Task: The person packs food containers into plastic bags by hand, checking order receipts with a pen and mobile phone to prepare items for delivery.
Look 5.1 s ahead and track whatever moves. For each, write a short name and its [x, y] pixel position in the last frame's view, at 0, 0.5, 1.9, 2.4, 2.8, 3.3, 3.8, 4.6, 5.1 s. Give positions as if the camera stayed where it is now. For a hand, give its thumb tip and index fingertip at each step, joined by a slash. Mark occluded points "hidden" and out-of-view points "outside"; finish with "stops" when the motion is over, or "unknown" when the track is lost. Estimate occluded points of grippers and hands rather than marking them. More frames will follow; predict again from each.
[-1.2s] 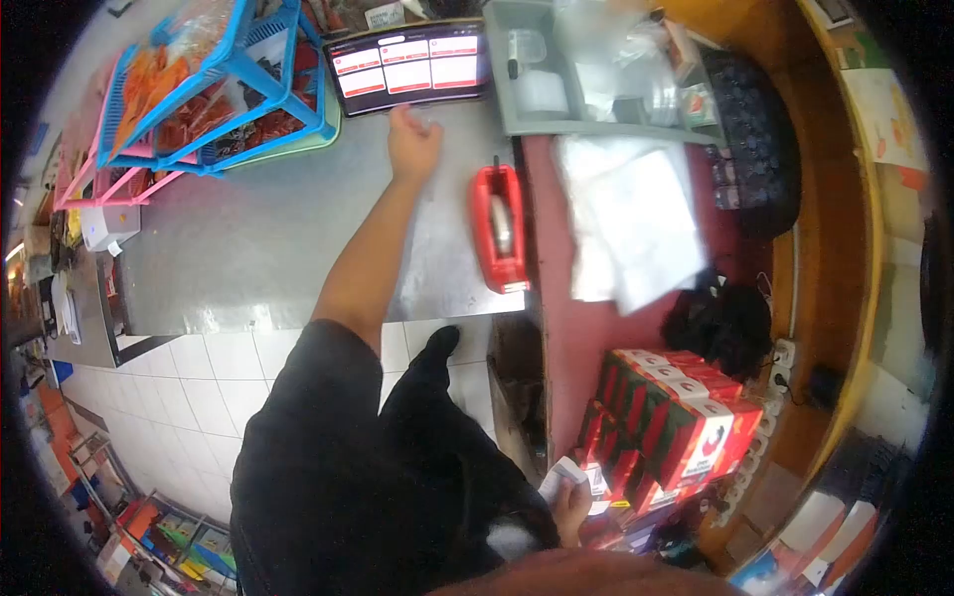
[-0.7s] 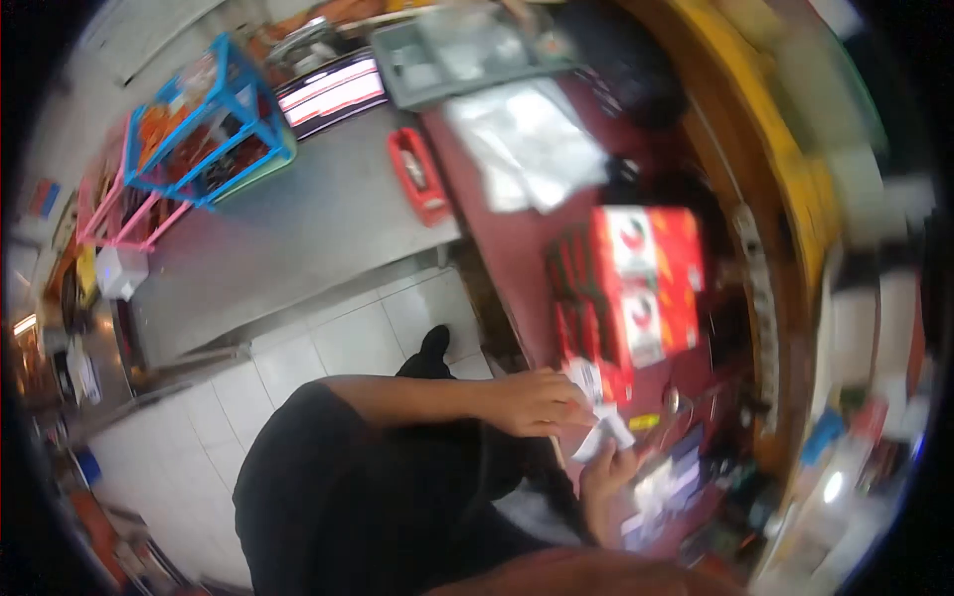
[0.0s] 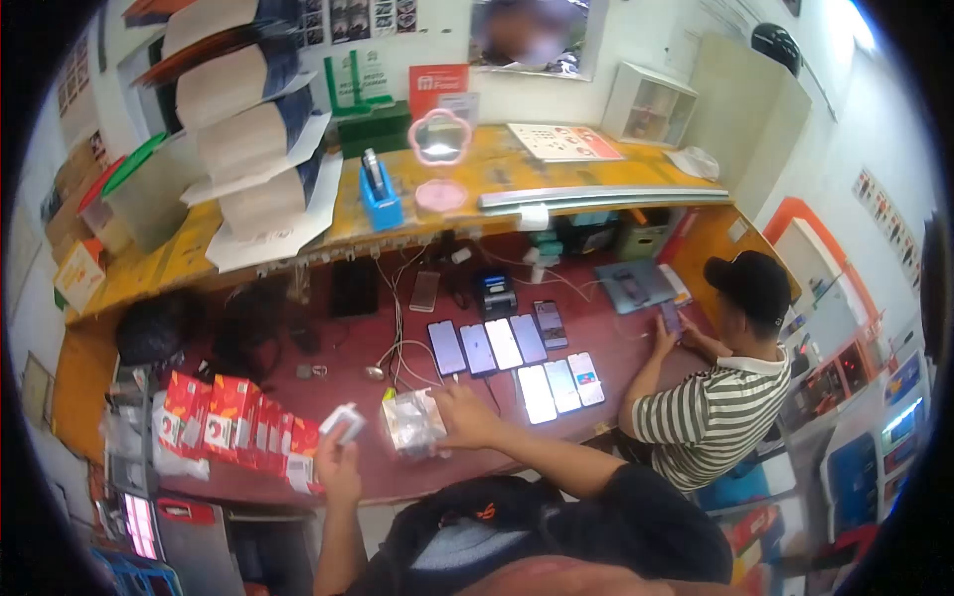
white paper order receipt: [341, 423] [358, 317] [585, 48] [599, 137] [605, 192] [593, 194] [534, 179] [436, 259] [477, 275]
clear plastic bag with red food box: [413, 422] [417, 413] [625, 286] [609, 299] [622, 280] [640, 257] [607, 101] [545, 119] [544, 149]
left hand: [352, 444]/[347, 425] [362, 324]/[363, 312] [561, 56]/[557, 56] [608, 166]/[609, 170] [576, 194]/[580, 191] [567, 238]/[588, 210] [519, 236]/[533, 209] [442, 317]/[439, 291] [455, 322]/[458, 293]
right hand: [431, 438]/[430, 395] [436, 432]/[424, 424] [621, 265]/[616, 270] [636, 305]/[632, 311] [666, 275]/[661, 284] [704, 240]/[695, 243] [648, 49]/[650, 52] [554, 69]/[549, 70] [519, 221]/[490, 198]

